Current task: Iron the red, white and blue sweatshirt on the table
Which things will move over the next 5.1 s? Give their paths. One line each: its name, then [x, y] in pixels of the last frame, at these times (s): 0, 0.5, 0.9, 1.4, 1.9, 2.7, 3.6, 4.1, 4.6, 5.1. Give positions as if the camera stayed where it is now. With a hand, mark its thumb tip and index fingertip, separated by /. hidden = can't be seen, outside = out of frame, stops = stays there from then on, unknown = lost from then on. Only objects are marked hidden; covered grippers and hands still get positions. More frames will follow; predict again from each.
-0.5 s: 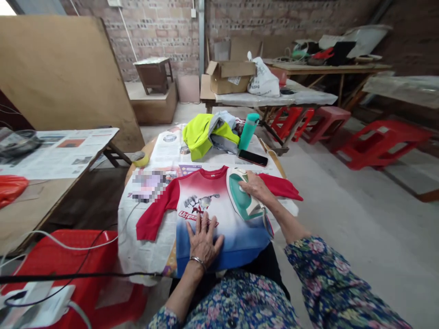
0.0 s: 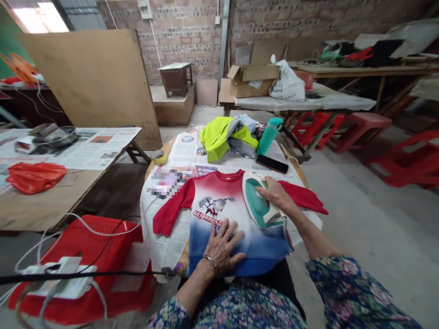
green and white iron: [261, 202] [253, 195] [220, 201] [249, 193] [234, 196] [258, 235] [260, 229] [258, 220] [221, 194] [235, 184]
left hand: [244, 256]/[243, 232] [242, 256]/[244, 236] [248, 258]/[247, 235] [243, 253]/[243, 233] [233, 245]/[239, 244] [222, 229]/[225, 234] unknown
right hand: [258, 187]/[258, 184] [243, 191]/[239, 179] [208, 190]/[206, 184] [239, 185]/[236, 178] [229, 189]/[225, 180] [250, 223]/[244, 207] [255, 222]/[250, 205] [252, 212]/[249, 199] [213, 189]/[207, 178] [224, 176]/[220, 167]

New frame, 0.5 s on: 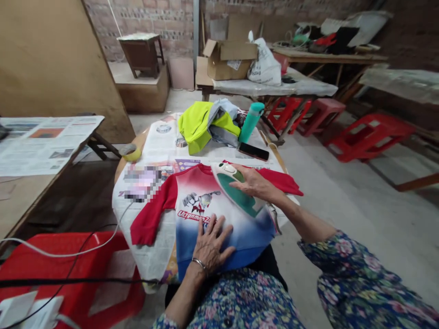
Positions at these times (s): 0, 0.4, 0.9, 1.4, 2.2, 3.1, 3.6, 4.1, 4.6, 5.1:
green and white iron: [237, 188] [205, 198] [234, 186] [218, 191] [245, 227] [245, 221] [244, 214] [205, 191] [218, 178] [226, 227]
left hand: [229, 248]/[231, 228] [236, 249]/[233, 227] [230, 245]/[230, 225] [221, 240]/[226, 238] [209, 227]/[212, 231] unknown
right hand: [227, 185]/[223, 173] [191, 188]/[188, 182] [222, 179]/[219, 172] [213, 185]/[208, 174] [236, 217]/[229, 201] [241, 215]/[234, 198] [237, 207]/[233, 193] [197, 186]/[189, 175] [207, 172]/[201, 161] [221, 224]/[212, 202]

